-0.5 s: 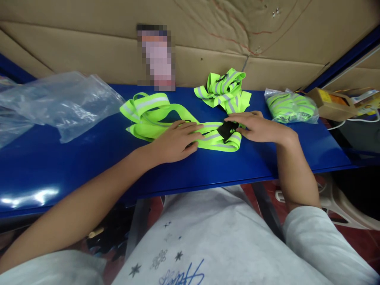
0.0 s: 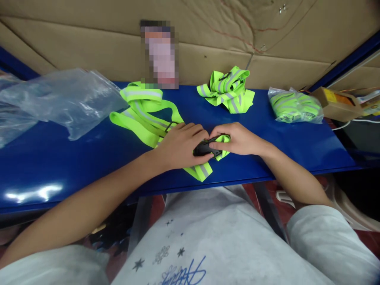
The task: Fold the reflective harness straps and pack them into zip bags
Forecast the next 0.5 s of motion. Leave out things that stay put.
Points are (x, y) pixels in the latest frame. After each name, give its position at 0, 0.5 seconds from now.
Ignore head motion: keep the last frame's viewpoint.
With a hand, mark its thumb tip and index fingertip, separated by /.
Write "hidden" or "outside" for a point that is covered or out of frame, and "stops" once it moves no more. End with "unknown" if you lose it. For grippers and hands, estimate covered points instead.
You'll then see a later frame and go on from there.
right hand: (210, 147)/(209, 143) (204, 141)/(210, 143)

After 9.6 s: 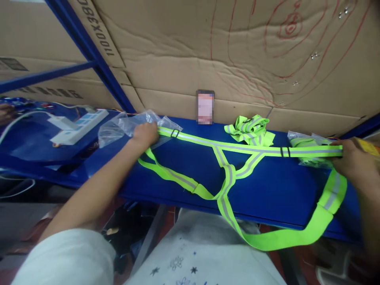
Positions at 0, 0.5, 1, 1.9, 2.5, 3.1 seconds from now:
neon green reflective harness: (230, 173) (236, 183) (250, 209) (248, 205) (246, 203) (238, 194)

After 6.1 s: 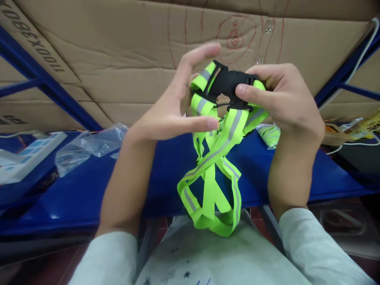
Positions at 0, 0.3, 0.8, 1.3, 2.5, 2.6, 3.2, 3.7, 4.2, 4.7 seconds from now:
neon green reflective harness: (217, 150) (216, 159) (226, 144) (236, 129) (220, 157) (218, 159) (228, 155) (231, 146) (224, 159) (220, 158)
right hand: (233, 95)/(234, 98) (230, 122)/(231, 112) unknown

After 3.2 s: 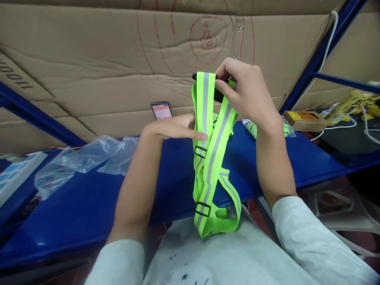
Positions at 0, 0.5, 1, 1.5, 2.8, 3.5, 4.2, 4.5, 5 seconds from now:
neon green reflective harness: (213, 154) (214, 145) (210, 159) (207, 158) (205, 144) (196, 136) (195, 138) (198, 141) (201, 142)
left hand: (208, 143)/(217, 127) (229, 122)/(226, 110) (225, 135)/(226, 123) (216, 131)/(215, 121) (215, 134)/(219, 122) (204, 135)/(207, 121) (207, 129)/(207, 114) (210, 126)/(206, 115) (215, 129)/(213, 116)
right hand: (216, 81)/(214, 87) (216, 77)/(207, 82) (214, 94)/(215, 106) (199, 93)/(199, 99) (196, 85)/(208, 105) (191, 84)/(196, 99) (185, 105)/(183, 92) (188, 114)/(188, 99) (192, 116)/(189, 101)

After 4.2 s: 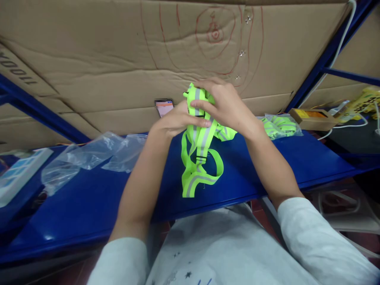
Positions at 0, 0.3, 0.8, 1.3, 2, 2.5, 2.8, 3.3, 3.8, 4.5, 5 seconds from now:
neon green reflective harness: (201, 136) (203, 139) (207, 140) (209, 118) (200, 125) (200, 126) (203, 119) (202, 124) (197, 118) (200, 118) (195, 119)
left hand: (213, 127)/(213, 111) (216, 124)/(212, 112) (221, 127)/(219, 113) (215, 128)/(216, 117) (220, 119)/(215, 102) (215, 129)/(214, 118) (216, 128)/(216, 114) (215, 132)/(215, 121) (209, 127)/(212, 112) (209, 133)/(212, 117) (207, 131)/(208, 118)
right hand: (191, 101)/(189, 88) (194, 111)/(194, 95) (198, 113)/(195, 98) (202, 83)/(211, 103) (199, 75)/(204, 87) (187, 109)/(195, 92) (190, 105)/(196, 94) (192, 120)/(196, 103) (187, 106)/(194, 104) (195, 91)/(199, 96) (185, 119)/(189, 97)

